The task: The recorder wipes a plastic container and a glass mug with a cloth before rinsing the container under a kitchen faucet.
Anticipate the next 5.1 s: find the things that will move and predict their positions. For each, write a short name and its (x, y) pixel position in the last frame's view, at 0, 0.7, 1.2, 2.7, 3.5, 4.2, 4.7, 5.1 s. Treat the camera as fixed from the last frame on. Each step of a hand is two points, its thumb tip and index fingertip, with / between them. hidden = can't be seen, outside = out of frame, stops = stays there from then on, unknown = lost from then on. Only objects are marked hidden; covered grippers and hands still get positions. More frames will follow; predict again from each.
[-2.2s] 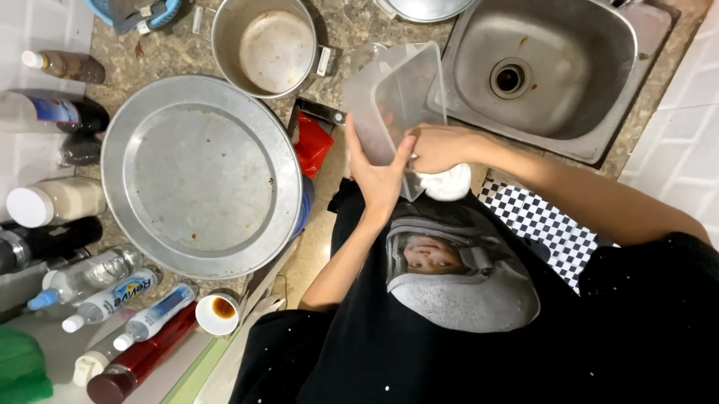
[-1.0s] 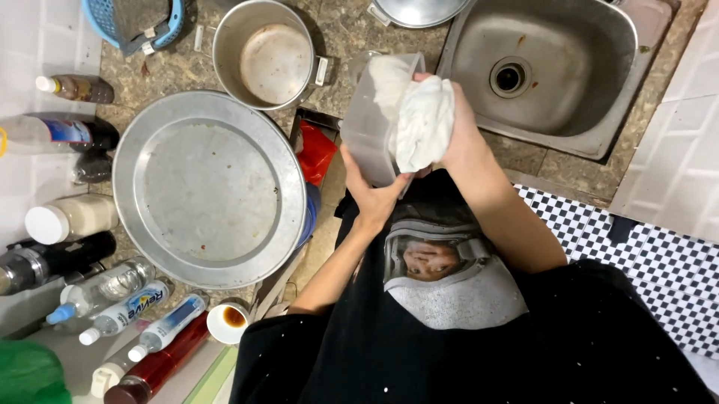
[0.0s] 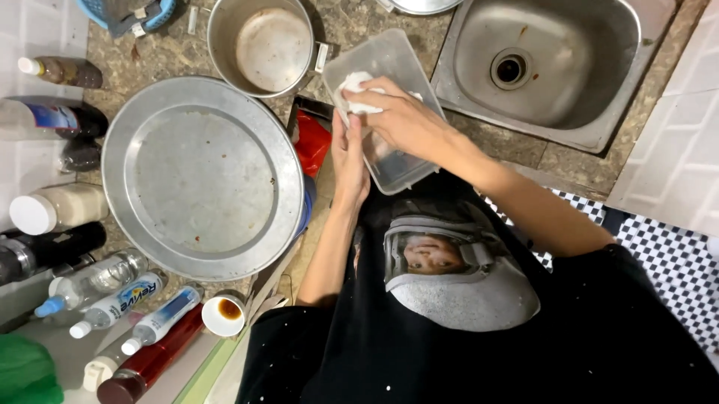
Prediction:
clear plastic container: (385, 110) (399, 116) (393, 117) (386, 107) (390, 99) (384, 119) (373, 118) (371, 119)
white cloth: (362, 93) (401, 174) (381, 75) (404, 166) (391, 114) (405, 96) (398, 69) (399, 77)
left hand: (353, 118)/(347, 97) (373, 126)/(349, 93) (383, 122)/(353, 99) (383, 126)/(336, 98) (400, 125)/(340, 84) (402, 148)/(343, 104) (380, 118)/(325, 78) (392, 123)/(333, 75)
right hand: (377, 124)/(357, 114) (413, 179)/(390, 187) (396, 102)/(370, 86) (404, 159)/(389, 153) (387, 98)/(375, 95) (420, 77)/(407, 73) (408, 99)/(391, 72) (398, 105)/(381, 84)

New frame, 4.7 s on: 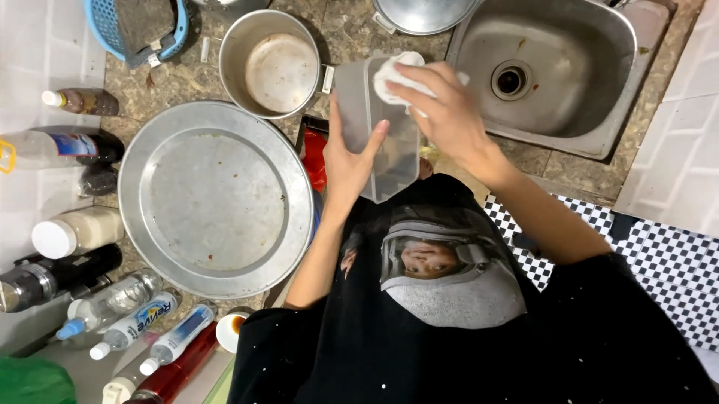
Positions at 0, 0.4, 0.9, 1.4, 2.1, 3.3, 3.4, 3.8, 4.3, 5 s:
clear plastic container: (379, 126) (377, 126) (386, 124) (379, 107) (367, 87) (391, 112) (378, 132) (391, 153) (395, 129) (377, 102)
white cloth: (402, 77) (403, 85) (417, 118) (410, 175) (391, 143) (501, 152) (556, 158) (494, 169) (458, 194) (403, 248)
left hand: (386, 125)/(331, 89) (397, 129)/(338, 86) (399, 135)/(345, 92) (391, 136)/(330, 92) (393, 134)/(309, 91) (396, 158)/(342, 112) (356, 143)/(327, 114) (348, 154)/(366, 149) (384, 103)/(377, 78) (412, 62)/(423, 89)
right hand: (412, 106)/(395, 81) (403, 113)/(386, 93) (409, 152)/(402, 131) (412, 174)/(390, 171) (400, 154)/(383, 143) (497, 117)/(474, 116) (547, 114)/(510, 121) (491, 150)/(499, 137) (422, 210)/(451, 159) (396, 251)/(376, 228)

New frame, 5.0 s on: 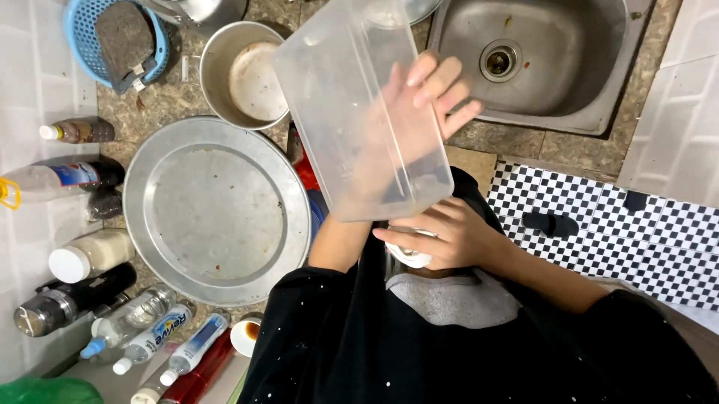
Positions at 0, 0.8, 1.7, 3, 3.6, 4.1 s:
clear plastic container: (363, 110) (405, 109) (621, 156) (553, 91) (561, 30) (555, 22)
white cloth: (411, 248) (477, 190) (484, 249) (608, 167) (636, 61) outside
left hand: (393, 66)/(408, 90) (372, 74)/(382, 63) (443, 162)/(434, 126) (507, 84)/(522, 67) (525, 28)/(524, 24) (524, 12)/(524, 17)
right hand: (405, 251)/(381, 231) (462, 170)/(465, 136) (555, 177)/(505, 162) (599, 121)/(584, 127) unknown

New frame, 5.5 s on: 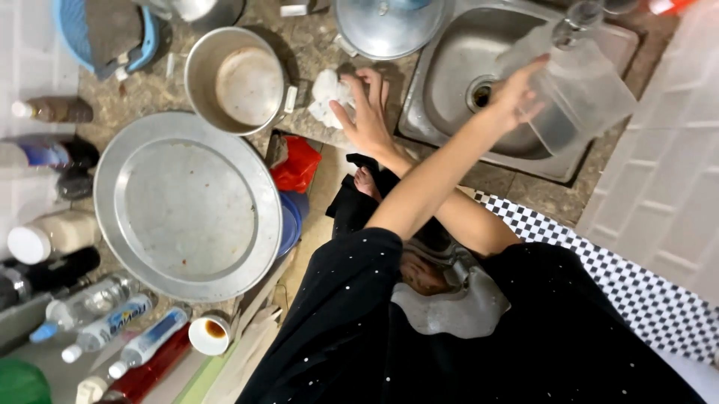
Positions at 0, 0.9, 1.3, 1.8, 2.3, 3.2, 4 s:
clear plastic container: (570, 88) (494, 94) (484, 93) (497, 95) (539, 99) (573, 124) (552, 97)
left hand: (542, 62)/(532, 74) (463, 79)/(469, 77) (454, 73)/(465, 72) (470, 70)/(473, 70) (481, 93)/(470, 78) (539, 55)/(559, 32) (483, 103)/(495, 58)
right hand: (335, 103)/(347, 73) (518, 75)/(527, 74) (515, 82)/(505, 82) (528, 77)/(518, 83) (560, 84)/(551, 85) (606, 116)/(587, 126) (596, 91)/(578, 97)

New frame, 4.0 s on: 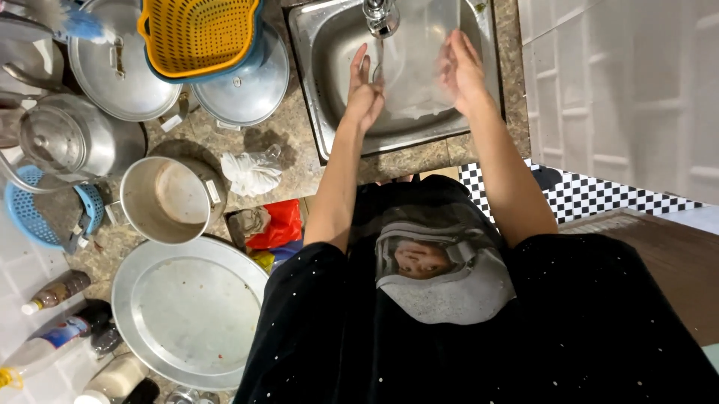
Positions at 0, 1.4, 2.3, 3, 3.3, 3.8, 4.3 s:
clear plastic container: (422, 58) (469, 52) (472, 59) (439, 55) (412, 59) (376, 52) (373, 54)
left hand: (380, 91)/(365, 49) (344, 44)/(377, 26) (383, 41)/(370, 13) (389, 59)/(375, 36) (380, 55)/(397, 52) (350, 51)/(368, 51) (346, 53)/(370, 54)
right hand: (454, 32)/(444, 45) (523, 29)/(506, 55) (525, 36)/(509, 52) (474, 27)/(463, 41) (442, 14)/(434, 28) (403, 47)/(411, 23) (403, 40)/(411, 20)

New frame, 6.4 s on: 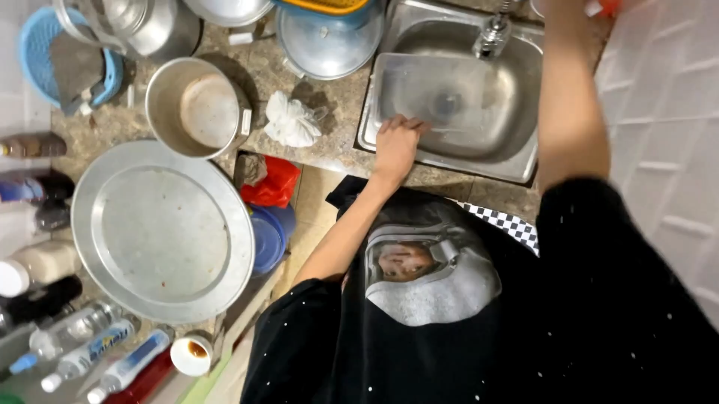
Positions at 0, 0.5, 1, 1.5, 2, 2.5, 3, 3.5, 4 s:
clear plastic container: (433, 95) (533, 90) (541, 87) (460, 97) (451, 89) stops
left hand: (415, 136)/(428, 124) (458, 140)/(474, 120) (423, 104)/(452, 88) (364, 132)/(424, 85) (296, 163)/(378, 74) (318, 134)/(400, 58) (296, 131)/(372, 36) (196, 159)/(251, 76) (239, 150)/(239, 140)
right hand: outside (574, 100)/(599, 78) (590, 118)/(639, 76) (470, 114)/(487, 111) (497, 103)/(475, 91) (452, 184)/(450, 152) (511, 168)/(438, 123) (341, 168)/(329, 138) (300, 122)/(299, 75)

